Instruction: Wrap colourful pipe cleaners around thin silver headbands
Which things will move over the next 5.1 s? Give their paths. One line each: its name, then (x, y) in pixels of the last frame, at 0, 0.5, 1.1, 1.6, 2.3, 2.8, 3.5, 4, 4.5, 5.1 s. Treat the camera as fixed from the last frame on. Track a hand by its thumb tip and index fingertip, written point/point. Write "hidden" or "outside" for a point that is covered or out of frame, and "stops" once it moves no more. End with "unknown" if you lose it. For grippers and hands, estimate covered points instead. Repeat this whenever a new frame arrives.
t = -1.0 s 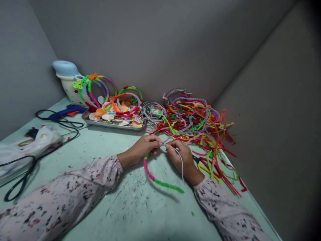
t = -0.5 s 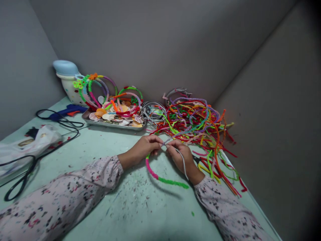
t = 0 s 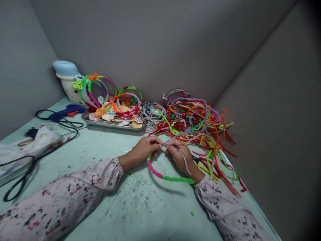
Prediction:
lavender pipe cleaner: (174, 139) (177, 150) (178, 153) (178, 161) (176, 166) (174, 165) (167, 156) (164, 150) stops

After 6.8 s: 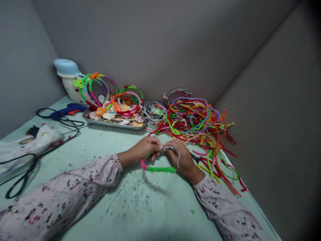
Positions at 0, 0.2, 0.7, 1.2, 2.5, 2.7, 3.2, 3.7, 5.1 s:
silver headband partly wrapped in green and pink: (159, 150) (159, 149) (158, 145) (158, 145) (159, 144) (158, 143) (159, 141) stops
lavender pipe cleaner: (167, 148) (167, 148) (166, 144) (166, 142) (168, 134) (168, 133) (166, 134) (166, 133) (174, 137)
left hand: (163, 149)/(161, 150) (163, 148)/(161, 150) (165, 145)/(163, 147) (164, 142)/(163, 148) (164, 143)/(163, 147) (164, 143)/(163, 145) (163, 141)/(161, 145) (164, 140)/(161, 146) (161, 138)/(161, 142)
right hand: (169, 148)/(164, 148) (168, 148)/(164, 147) (171, 147)/(170, 145) (169, 148)/(167, 145) (165, 149)/(163, 142) (166, 149)/(163, 142) (171, 142)/(167, 145) (168, 144)/(166, 144) (172, 140)/(169, 141)

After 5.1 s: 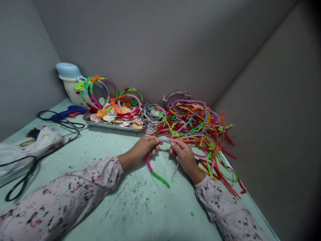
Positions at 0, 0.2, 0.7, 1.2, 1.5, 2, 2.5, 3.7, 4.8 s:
lavender pipe cleaner: (173, 139) (174, 139) (174, 139) (174, 140) (174, 140) (174, 142) (174, 144) (170, 155) (165, 157)

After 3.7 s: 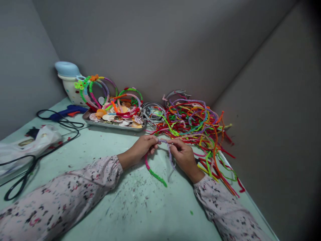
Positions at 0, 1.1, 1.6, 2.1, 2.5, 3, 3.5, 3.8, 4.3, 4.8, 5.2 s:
lavender pipe cleaner: (170, 154) (164, 156) (166, 158) (166, 159) (167, 160) (166, 162) (164, 161) (164, 161) (162, 159) stops

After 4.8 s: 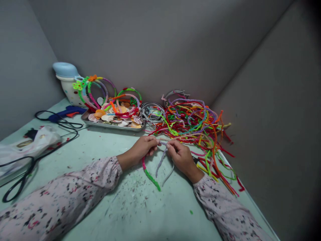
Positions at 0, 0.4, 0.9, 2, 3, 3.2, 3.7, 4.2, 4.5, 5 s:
right hand: (168, 146)/(167, 148) (168, 147)/(167, 148) (168, 148)/(166, 148) (166, 149)/(166, 149) (166, 148)/(164, 140) stops

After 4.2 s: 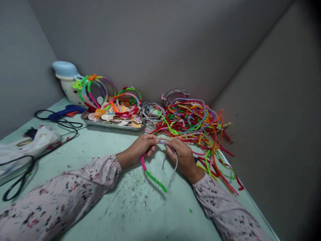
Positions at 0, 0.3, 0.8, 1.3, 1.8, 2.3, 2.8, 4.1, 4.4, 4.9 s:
lavender pipe cleaner: (166, 156) (165, 155) (166, 154) (165, 143) (169, 139) (168, 141) (168, 140) (172, 136) stops
right hand: (168, 147)/(163, 144) (168, 147)/(163, 142) (168, 147)/(163, 142) (169, 147)/(164, 142) (174, 138)/(168, 144) (168, 141)/(164, 149) (168, 142)/(165, 144) (167, 144)/(166, 144) stops

